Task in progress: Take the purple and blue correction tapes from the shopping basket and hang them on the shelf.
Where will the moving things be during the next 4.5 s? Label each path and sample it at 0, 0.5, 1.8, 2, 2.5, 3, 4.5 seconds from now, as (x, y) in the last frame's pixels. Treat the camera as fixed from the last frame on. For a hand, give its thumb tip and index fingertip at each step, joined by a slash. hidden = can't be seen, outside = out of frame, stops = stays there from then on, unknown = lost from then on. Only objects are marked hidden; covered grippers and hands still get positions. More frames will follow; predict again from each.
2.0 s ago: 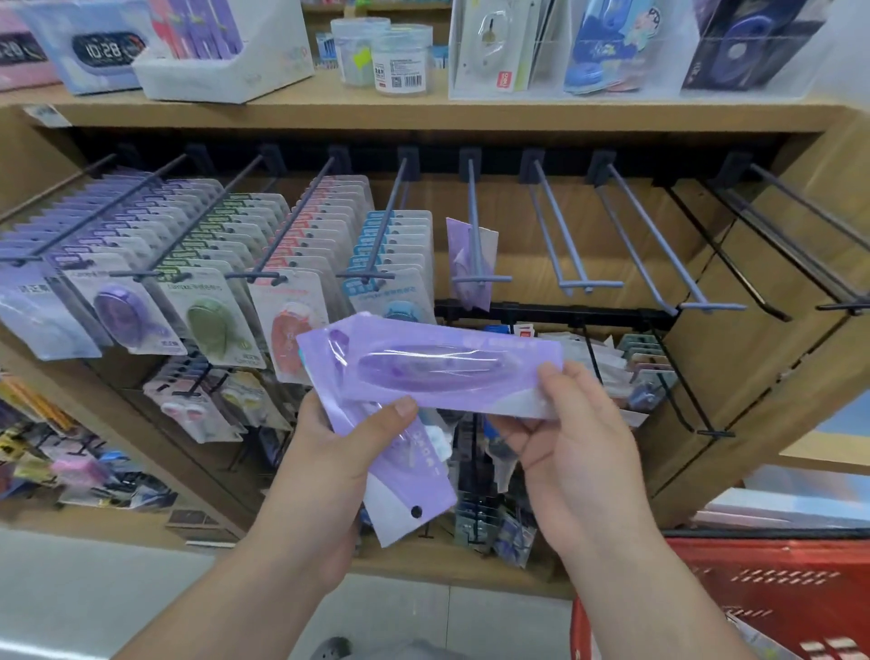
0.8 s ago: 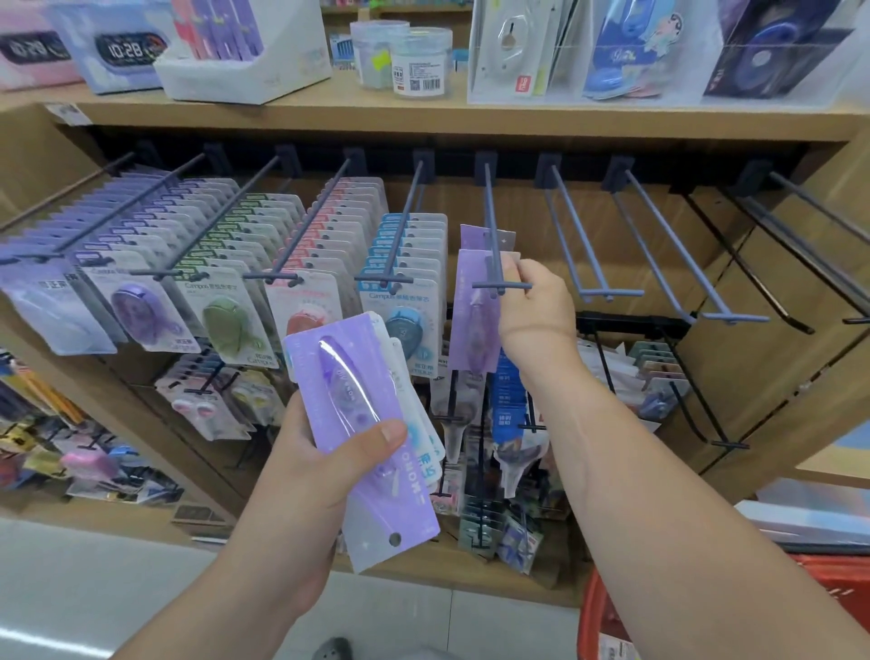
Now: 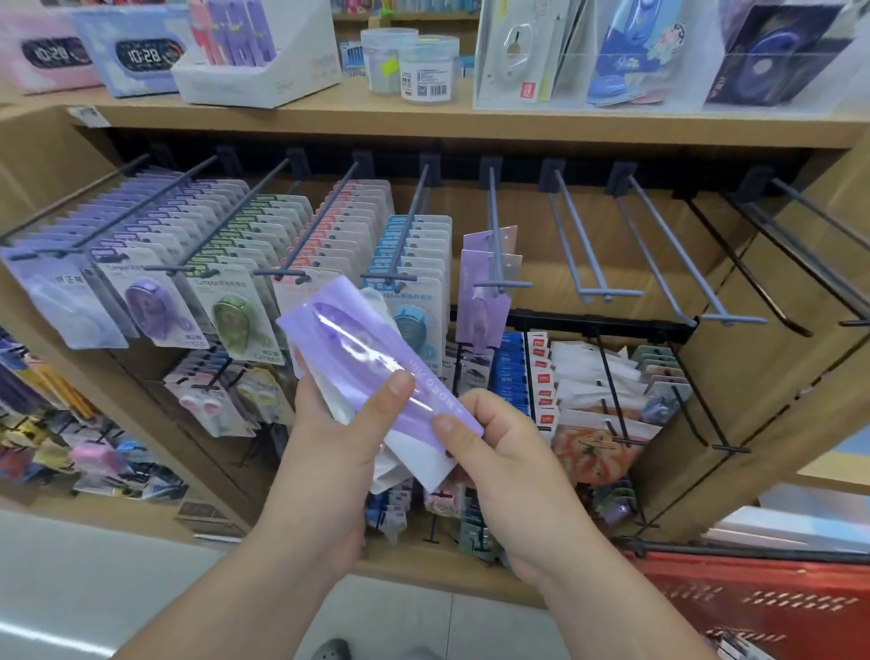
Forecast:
purple pen-style correction tape pack: (378, 378) (461, 381) (496, 359) (489, 370) (490, 313) (483, 299) (483, 299)
blue Campus correction tape pack: (374, 442) (354, 388) (346, 387) (347, 387) (353, 385) (371, 390) (407, 331)
left hand: (410, 384)/(377, 350) (407, 392)/(361, 348) (368, 408)/(346, 356) (371, 406)/(346, 358) (373, 412)/(358, 354) (414, 419)/(364, 371) (292, 398)/(290, 369)
right hand: (431, 414)/(436, 440) (525, 382)/(514, 376) (515, 293)/(498, 325) (508, 299)/(494, 330) (504, 279)/(506, 292) (379, 432)/(392, 425) (406, 345)/(409, 340)

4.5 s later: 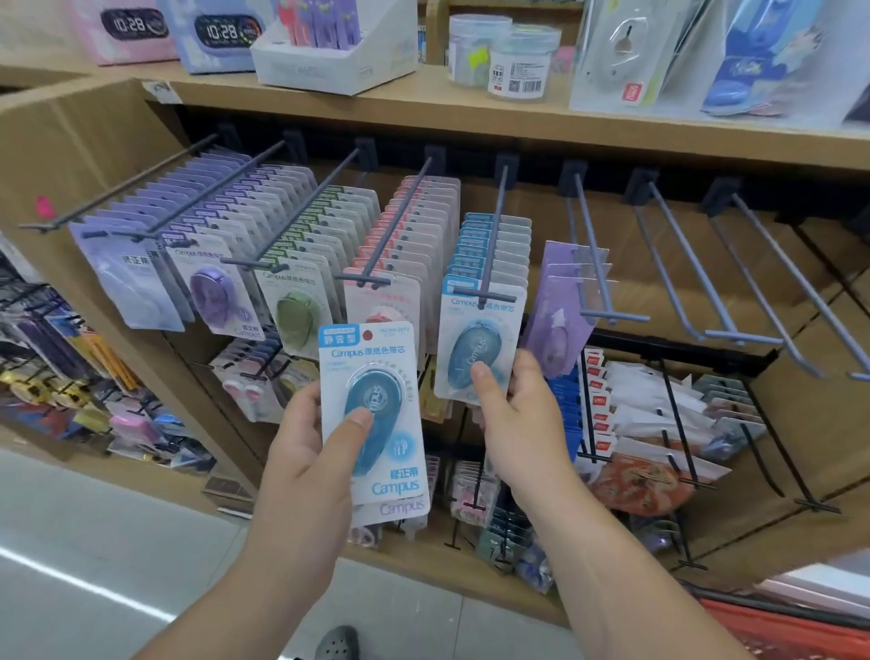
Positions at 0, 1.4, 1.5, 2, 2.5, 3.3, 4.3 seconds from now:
blue Campus correction tape pack: (372, 412) (477, 370) (477, 364) (475, 352) (460, 344) (475, 346) hidden
purple Campus correction tape pack: (391, 512) (370, 417) (367, 414) (307, 387) (196, 311) (213, 291) hidden
left hand: (360, 410)/(361, 379) (371, 409)/(357, 372) (368, 407)/(353, 371) (300, 381)/(297, 362) (180, 307)/(181, 296) (197, 288)/(204, 302) outside
right hand: (477, 361)/(479, 356) (478, 357)/(481, 341) (476, 354)/(481, 345) (475, 350)/(477, 350) (461, 343)/(474, 342) (478, 349)/(467, 350) outside

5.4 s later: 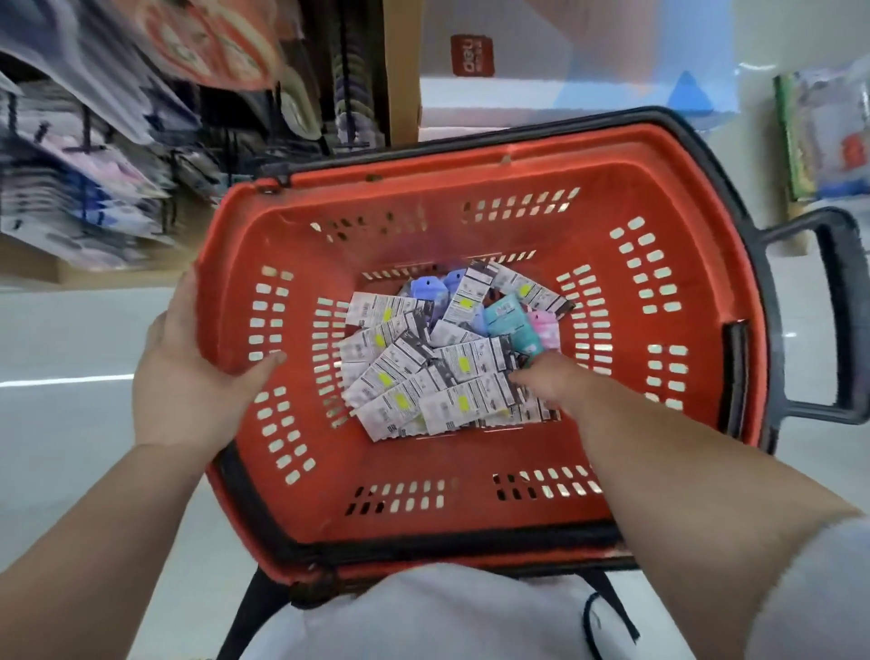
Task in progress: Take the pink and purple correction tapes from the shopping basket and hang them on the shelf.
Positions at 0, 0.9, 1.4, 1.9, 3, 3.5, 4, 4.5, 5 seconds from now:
pink pen-style correction tape pack: hidden (430, 362) (399, 338) (430, 364) (315, 326) hidden hidden hidden hidden
purple pen-style correction tape pack: hidden hidden (472, 353) (467, 352) (343, 356) (397, 344) (357, 337) (274, 320) (236, 326)
pink pen-style correction tape pack: hidden hidden hidden hidden (409, 373) (434, 356) (410, 337) (328, 374) (298, 383)
left hand: (281, 353)/(184, 268) (434, 372)/(429, 335) (406, 358)/(403, 340) (466, 377)/(445, 326) (358, 374)/(335, 335) (428, 363)/(411, 315) (404, 349)/(378, 303) (350, 358)/(330, 331) (322, 369)/(300, 332)
right hand: (510, 374)/(527, 379) (511, 326)/(509, 331) (498, 336)/(499, 339) (496, 331)/(491, 330) (446, 344)/(435, 339) (460, 322)/(449, 312) (417, 339)/(428, 348) (398, 347)/(405, 340) (415, 381)/(425, 349)

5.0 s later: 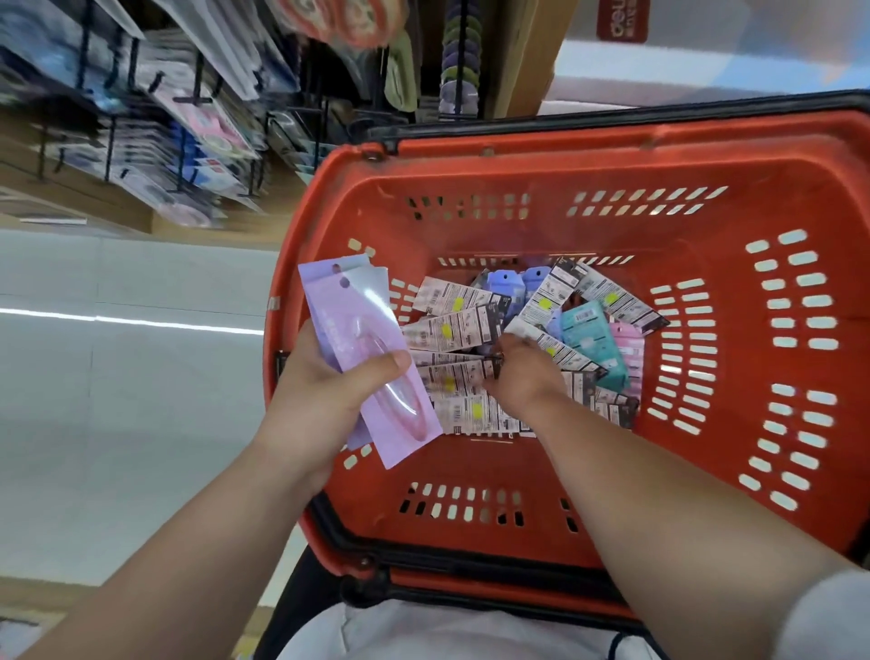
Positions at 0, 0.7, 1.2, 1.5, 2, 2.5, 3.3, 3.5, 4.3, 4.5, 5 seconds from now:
purple pen-style correction tape pack: (321, 299) (385, 305) (461, 286) hidden hidden hidden hidden hidden hidden hidden hidden
pink pen-style correction tape pack: (374, 367) (428, 375) (506, 380) (492, 377) (435, 372) hidden hidden hidden hidden hidden hidden
pink pen-style correction tape pack: (455, 377) (526, 364) (555, 415) (561, 409) (506, 372) (386, 367) (406, 368) (475, 379) (395, 517) (67, 508) hidden
pink pen-style correction tape pack: hidden hidden hidden hidden hidden (468, 333) (537, 330) (600, 372) (567, 521) (162, 550) hidden
left hand: (400, 357)/(382, 314) (460, 382)/(432, 319) (555, 380)/(531, 314) (538, 378)/(527, 319) (498, 360)/(477, 309) (429, 362)/(404, 313) (446, 368)/(414, 310) (520, 403)/(482, 308) (487, 526)/(529, 384) (73, 572)/(188, 360) unknown
right hand: (479, 380)/(494, 348) (556, 348)/(536, 345) (550, 385)/(556, 352) (534, 370)/(537, 374) (506, 350)/(498, 325) (510, 336)/(501, 328) (553, 325)/(585, 338) (606, 343)/(572, 339) (511, 415)/(502, 370) (263, 367)/(270, 326) unknown

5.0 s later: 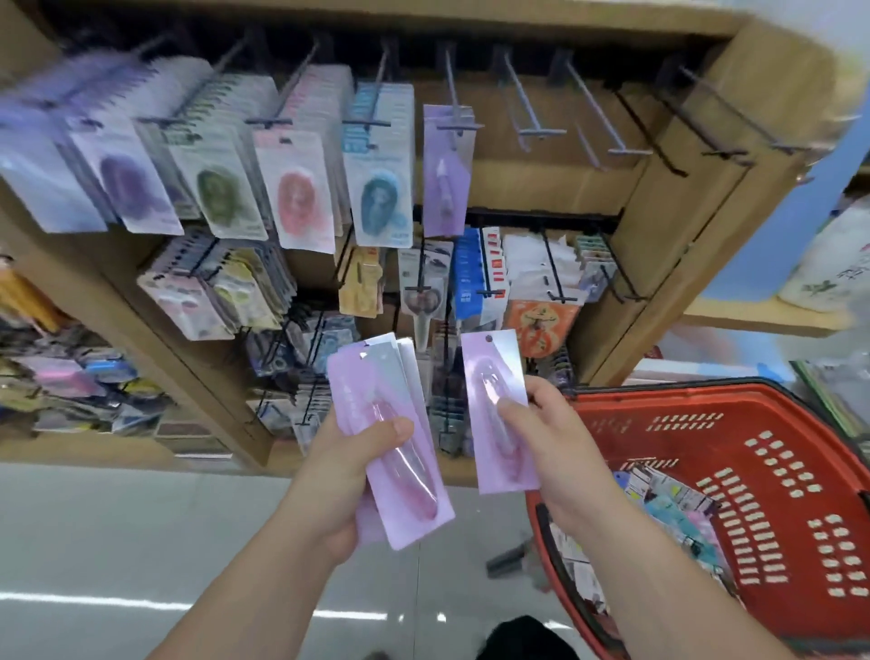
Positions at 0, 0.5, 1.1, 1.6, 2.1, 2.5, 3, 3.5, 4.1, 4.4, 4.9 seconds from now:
pink pen-style correction tape pack: hidden hidden hidden hidden (470, 164) (473, 213) (477, 209) (483, 194) (514, 166) (534, 179) (552, 184)
pink pen-style correction tape pack: (394, 442) (434, 290) (459, 244) (464, 222) (476, 231) (534, 217) (526, 197) (515, 176) (522, 126) stops
pink pen-style correction tape pack: (499, 411) (539, 222) (537, 204) (515, 172) (532, 111) (532, 111) (532, 111) hidden hidden hidden hidden
left hand: (409, 437)/(406, 405) (449, 296)/(444, 267) (472, 251)/(453, 232) (471, 239)/(461, 219) (499, 227)/(461, 231) (459, 252)/(445, 233) (461, 250)/(445, 227) (468, 240)/(454, 216) (501, 208)/(470, 202) (467, 228)/(471, 208) (459, 228)/(461, 208)
right hand: (496, 401)/(493, 394) (535, 237)/(534, 219) (527, 222)/(533, 205) (516, 190)/(516, 184) (469, 262)/(466, 251) (519, 249)/(523, 228) (521, 217)/(520, 218) (508, 204)/(514, 213) (479, 262)/(482, 239) (500, 270)/(497, 254) (527, 260)/(531, 238)

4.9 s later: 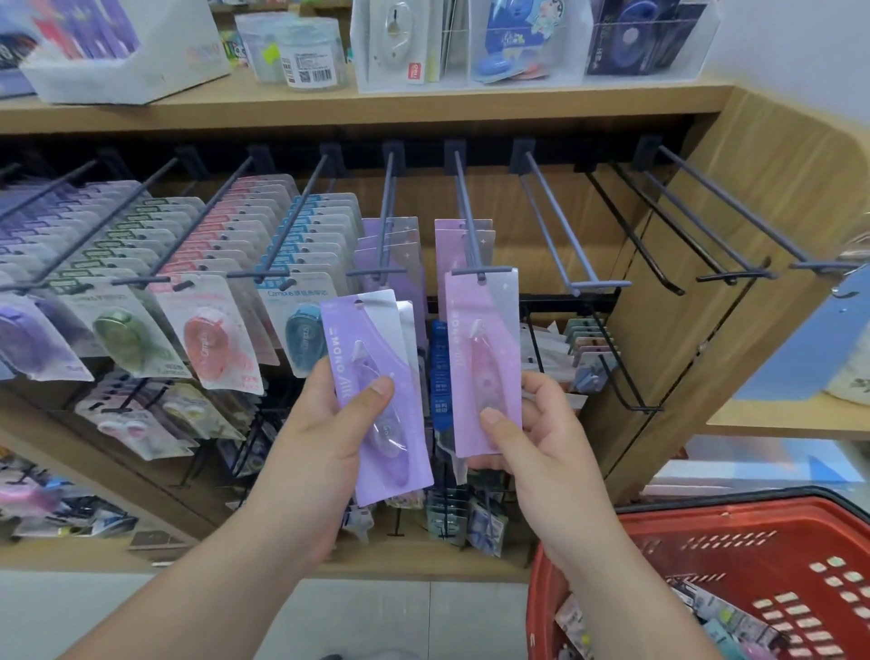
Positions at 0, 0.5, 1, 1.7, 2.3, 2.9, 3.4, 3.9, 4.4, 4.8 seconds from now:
pink pen-style correction tape pack: hidden hidden hidden hidden (432, 387) (491, 375) (490, 363) (478, 357) (478, 356) (474, 321)
purple pen-style correction tape pack: (377, 396) (362, 393) (361, 394) (384, 411) (383, 418) (387, 370) (395, 344) (393, 327) stops
pink pen-style correction tape pack: (484, 362) (467, 349) (468, 310) (438, 276) (438, 276) (438, 276) (438, 276) (438, 276) (438, 276) hidden
left hand: (387, 387)/(395, 352) (378, 385)/(380, 347) (367, 386)/(377, 349) (414, 420)/(378, 370) (389, 413)/(396, 371) (392, 371)/(403, 348) (397, 340)/(412, 355) (398, 324)/(411, 335) (390, 334)/(406, 352) (389, 341)/(404, 355)
right hand: (485, 411)/(489, 379) (476, 400)/(483, 369) (472, 342)/(477, 329) (370, 468)/(393, 419) (426, 412)/(394, 409) (491, 407)/(480, 397) (491, 392)/(483, 380) (489, 390)/(479, 384) (490, 387)/(483, 381) (478, 343)/(476, 345)

